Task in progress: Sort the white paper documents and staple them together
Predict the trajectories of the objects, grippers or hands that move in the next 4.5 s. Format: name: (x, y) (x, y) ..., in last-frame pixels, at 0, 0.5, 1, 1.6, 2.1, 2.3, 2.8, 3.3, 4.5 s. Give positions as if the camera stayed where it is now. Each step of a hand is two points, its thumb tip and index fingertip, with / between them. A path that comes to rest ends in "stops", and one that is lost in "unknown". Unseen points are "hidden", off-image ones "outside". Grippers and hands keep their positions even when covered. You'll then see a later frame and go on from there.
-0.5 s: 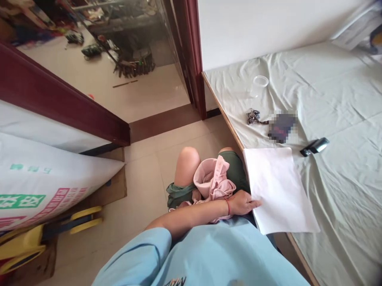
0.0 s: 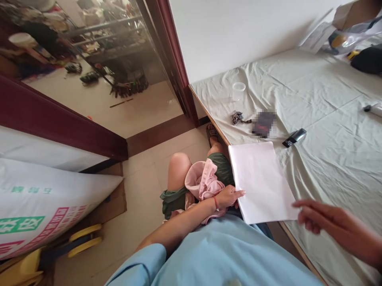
stack of white paper documents: (261, 182) (265, 180) (262, 183) (269, 188) (266, 188) (266, 188) (264, 184) (263, 174) (261, 169)
dark smartphone: (263, 124) (263, 124) (265, 122) (253, 135) (242, 119) (243, 118) (248, 121) stops
bunch of keys: (238, 118) (238, 118) (238, 118) (238, 118) (234, 107) stops
left hand: (249, 191)/(241, 204) (251, 188)/(243, 201) (252, 190)/(244, 204) (253, 194)/(246, 206) (253, 193)/(245, 206) (253, 193)/(245, 205) (250, 187)/(242, 201) (245, 180)/(242, 191) (236, 168)/(231, 167)

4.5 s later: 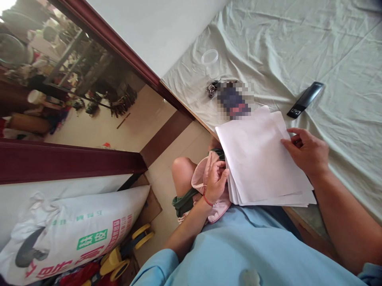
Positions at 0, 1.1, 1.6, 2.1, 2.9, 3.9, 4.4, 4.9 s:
pink garment: (208, 181) (169, 166) (176, 112) (182, 65) stops
left hand: (229, 168)/(227, 165) (173, 157)/(163, 143) unknown
right hand: (283, 140)/(286, 132) (285, 141)/(287, 133) (284, 141)/(287, 134) (283, 140)/(288, 131) (287, 142)/(288, 134) (294, 144)/(294, 138) unknown

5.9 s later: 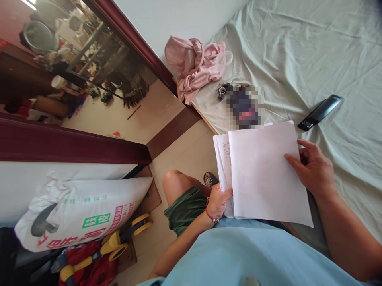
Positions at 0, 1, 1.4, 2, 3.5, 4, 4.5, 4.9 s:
left hand: (240, 189)/(238, 181) (233, 181)/(237, 182) (231, 180)/(236, 179) (234, 179)/(240, 179) (236, 182)/(240, 182) (237, 179)/(239, 178) (239, 183)/(235, 176) (230, 175)/(230, 174)
right hand: (286, 156)/(293, 144) (288, 156)/(293, 159) stops

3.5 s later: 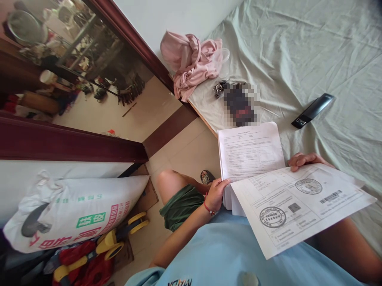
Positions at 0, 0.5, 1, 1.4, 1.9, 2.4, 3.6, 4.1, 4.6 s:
stack of white paper documents: (263, 175) (263, 174) (265, 172) (264, 173) (263, 175) (270, 167) (265, 178) (274, 171) (264, 179)
left hand: (232, 178)/(236, 178) (233, 176)/(235, 175) (234, 179)/(231, 173) (226, 172)/(226, 171) (229, 175)/(230, 172) (226, 173)/(227, 171) (225, 175)/(230, 174) (226, 175)/(229, 172) (229, 177)/(232, 174)

